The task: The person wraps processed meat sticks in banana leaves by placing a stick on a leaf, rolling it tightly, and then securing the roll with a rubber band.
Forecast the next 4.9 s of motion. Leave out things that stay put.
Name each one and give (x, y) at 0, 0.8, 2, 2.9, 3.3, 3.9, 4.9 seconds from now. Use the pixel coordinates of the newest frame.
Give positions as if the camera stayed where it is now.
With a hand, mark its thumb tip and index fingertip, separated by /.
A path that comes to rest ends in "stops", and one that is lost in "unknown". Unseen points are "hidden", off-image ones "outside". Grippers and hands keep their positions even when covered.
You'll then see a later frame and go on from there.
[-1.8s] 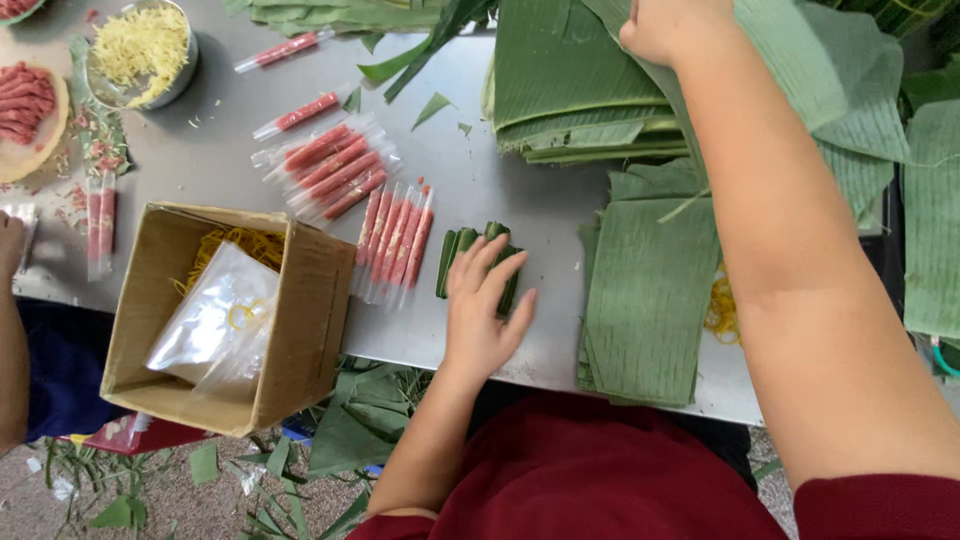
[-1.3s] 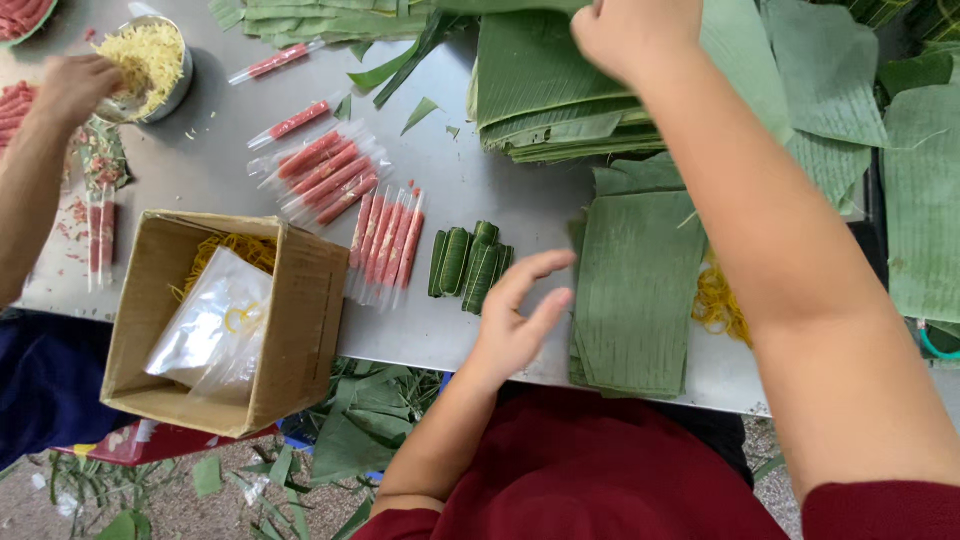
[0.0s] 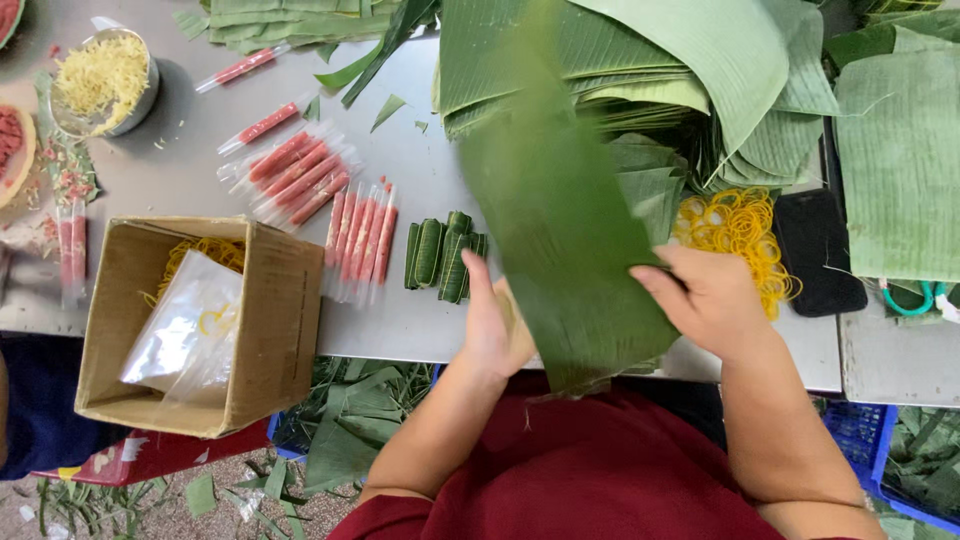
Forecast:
dark green banana leaf piece: (558, 225) (508, 340) (605, 344) (620, 247) (615, 249) (617, 242) (611, 220)
plastic-wrapped pink meat stick: (334, 228) (334, 228) (334, 228) (371, 209) (584, 301) (603, 302) hidden
left hand: (476, 255)/(558, 248) (262, 343)/(272, 340) (592, 349)/(583, 337) (413, 240)/(393, 213) (556, 277)/(581, 282) (596, 324)/(600, 294) (602, 262)/(600, 248)
right hand: (646, 283)/(654, 271) (536, 358)/(536, 347) (634, 326)/(626, 310) (593, 329)/(594, 284) (629, 303)/(624, 322) (623, 331)/(628, 298) (628, 267)/(624, 244)

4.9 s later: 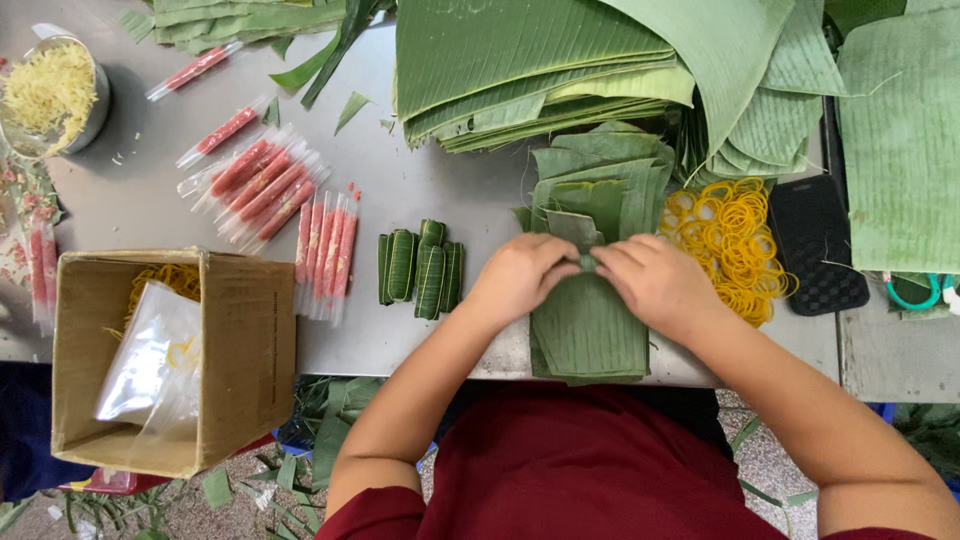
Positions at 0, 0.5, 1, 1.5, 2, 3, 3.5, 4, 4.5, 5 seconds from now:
dark green banana leaf piece: (582, 225) (584, 231) (591, 276) (589, 268) (584, 239) hidden hidden hidden hidden hidden
banana leaf roll: hidden hidden hidden hidden hidden (571, 238) (565, 334) (579, 343) (572, 348) (592, 345)
left hand: (575, 271)/(572, 256) (549, 363)/(567, 338) (577, 285)/(568, 274) (580, 288)/(578, 267) (578, 258)/(573, 237) (576, 259)/(567, 218) (573, 339)/(586, 305) (579, 390)/(551, 278) (570, 353)/(600, 313) (593, 404)/(581, 292)
right hand: (602, 278)/(596, 253) (601, 277)/(592, 247) (608, 298)/(613, 275) (598, 291)/(597, 266) (592, 263)/(592, 239) (598, 256)/(593, 212) (589, 382)/(564, 322) (584, 404)/(564, 309) (567, 365)/(555, 353) (610, 322)/(599, 288)

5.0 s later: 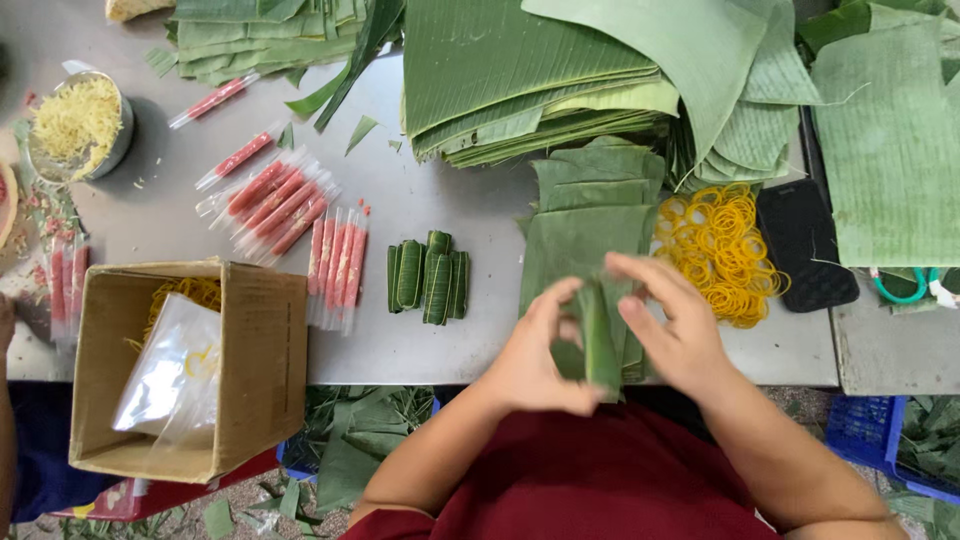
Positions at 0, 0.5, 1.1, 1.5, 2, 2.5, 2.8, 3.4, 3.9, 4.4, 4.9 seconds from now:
banana leaf roll: (597, 339) (619, 359) (591, 441) (585, 337) (615, 304) (575, 298) (577, 335) (454, 256) (568, 340) (566, 376) (435, 326)
yellow rubber band: hidden hidden hidden hidden hidden (600, 292) (589, 329) (516, 323) (572, 342) (559, 376) (428, 329)
left hand: (600, 396)/(585, 288) (606, 397)/(602, 308) (559, 479)/(619, 406) (587, 386)/(593, 291) (612, 351)/(606, 259) (572, 352)/(581, 254) (573, 374)/(569, 286) (481, 276)/(487, 235) (595, 375)/(542, 288) (584, 437)/(580, 314) (486, 369)/(429, 275)
right hand: (613, 315)/(602, 284) (615, 308)/(603, 308) (723, 252)/(744, 232) (670, 224)/(674, 218) (699, 221)/(701, 212) (611, 302)/(615, 298) (612, 316)/(602, 329) (567, 394)/(573, 385) (598, 379)/(555, 352) (591, 366)/(569, 336) (628, 211)/(629, 196)

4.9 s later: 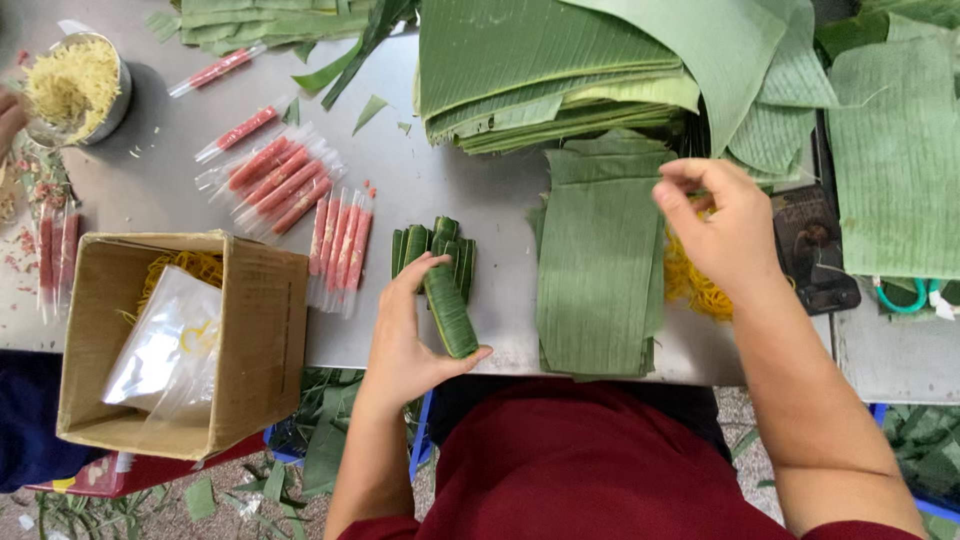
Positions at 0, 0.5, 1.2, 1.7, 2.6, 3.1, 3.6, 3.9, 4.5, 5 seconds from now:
banana leaf roll: (449, 310) (528, 309) (535, 293) (554, 377) (424, 299) stops
yellow rubber band: (441, 314) (517, 310) (532, 298) (551, 375) hidden hidden hidden hidden hidden hidden
pale green banana leaf: (723, 42) (723, 42) (723, 42) (723, 42) (520, 205) (550, 211) (432, 210) (590, 255) (558, 264) (558, 264)
narrow banana leaf strip: hidden hidden hidden hidden hidden hidden hidden (796, 243) (404, 237) (139, 462)
left hand: (497, 356)/(445, 259) (557, 363)/(522, 254) (562, 327)/(523, 243) (552, 416)/(585, 319) (509, 260)/(516, 241) (510, 270)/(520, 253) (446, 202)/(455, 191) (590, 284)/(554, 224) (428, 237)/(451, 221) (309, 385)/(292, 353)
right hand: (647, 204)/(648, 189) (557, 361)/(563, 351) (555, 336)/(533, 314) (596, 318)/(578, 315) (538, 338)/(530, 302) (621, 281)/(608, 265) (821, 325)/(804, 294) (752, 301)/(759, 271) (796, 285)/(766, 349) (475, 398)/(455, 332)

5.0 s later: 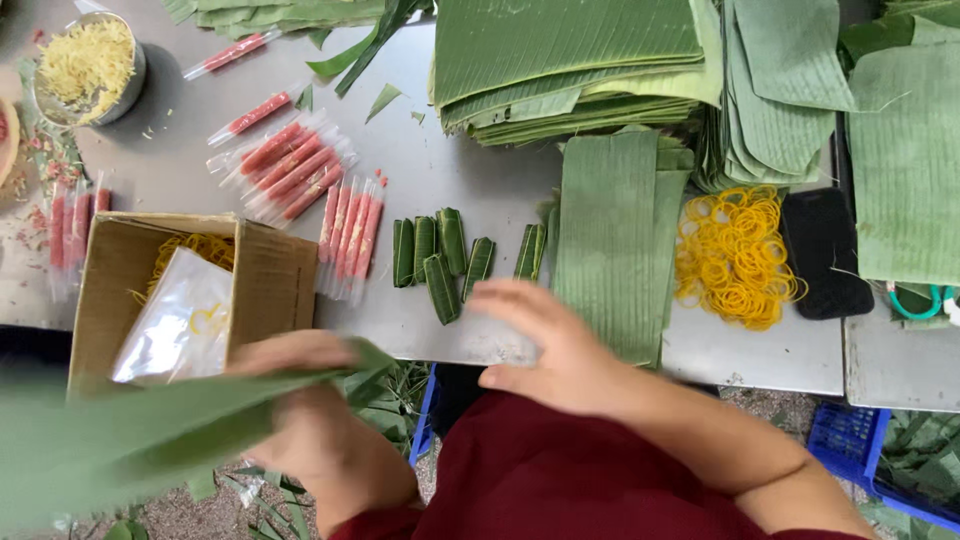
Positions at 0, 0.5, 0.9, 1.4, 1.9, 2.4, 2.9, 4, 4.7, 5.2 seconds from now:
narrow banana leaf strip: (165, 428) (537, 372) (441, 205) (425, 164) (461, 136) hidden hidden hidden (609, 234) (613, 239)
large dark green banana leaf: (567, 39) (567, 39) (567, 39) (532, 5) (584, 85) (658, 68) stops
dark green banana leaf strip: hidden hidden hidden hidden hidden (349, 167) (564, 212) (574, 383) (606, 249) (608, 247)
plastic-wrapped pink meat stick: (329, 225) (329, 225) (329, 225) (329, 225) (329, 225) (329, 225) (329, 225) (329, 225) (339, 202) (345, 203)
left hand: (333, 362)/(316, 329) (482, 297)/(538, 292) (469, 271)/(487, 250) (414, 172)/(440, 133) (453, 145)/(474, 137) (471, 316)/(471, 282) (545, 298)/(556, 273) (602, 337)/(597, 329) (373, 212)/(371, 205) (401, 227)/(387, 224)
right hand: (497, 385)/(480, 318) (545, 369)/(517, 345) (512, 88)/(520, 59) (570, 20)/(561, 12) (673, 115)/(636, 99) (595, 243)/(565, 175) (586, 283)/(578, 274) (607, 330)/(611, 300) (615, 308)/(595, 289) (589, 319)/(587, 281)

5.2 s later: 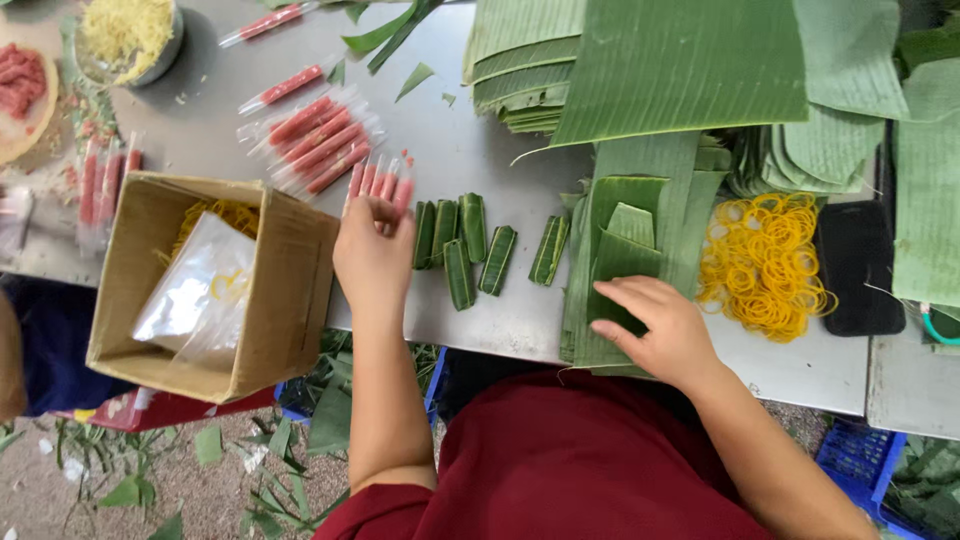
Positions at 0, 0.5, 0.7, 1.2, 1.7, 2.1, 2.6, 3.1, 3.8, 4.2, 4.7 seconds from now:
pale green banana leaf: (645, 162) (645, 162) (645, 162) (645, 162) (645, 162) (645, 162) (645, 162) (645, 162) (675, 176) (652, 219) (651, 201)
narrow banana leaf strip: (630, 240) (634, 241) (634, 241) (633, 240) (632, 228) (630, 275) (631, 279) (630, 271) hidden hidden hidden
dark green banana leaf strip: (624, 247) (628, 248) (628, 248) (628, 229) (626, 211) (626, 259) (626, 259) (624, 253) (633, 230) hidden hidden
plastic-wrapped pink meat stick: (360, 187) (624, 299) (630, 301) hidden hidden hidden hidden hidden hidden hidden hidden
left hand: (415, 215)/(401, 211) (581, 283)/(592, 290) (599, 291)/(582, 297) (615, 294)/(620, 279) (614, 271)/(618, 252) (610, 369)/(613, 357) (615, 329)/(618, 310) (618, 290)/(617, 271) (618, 245)/(621, 221) (614, 232)/(612, 206) (612, 222)/(614, 196)
right hand: (599, 319)/(600, 281) (663, 303)/(660, 326) (659, 307)/(674, 314) (634, 300)/(638, 283) (643, 284)/(639, 260) (643, 324)/(637, 298) (637, 337)/(637, 312) (642, 304)/(645, 283) (649, 252)/(647, 226) (642, 240)/(643, 209) (643, 232)/(641, 205)

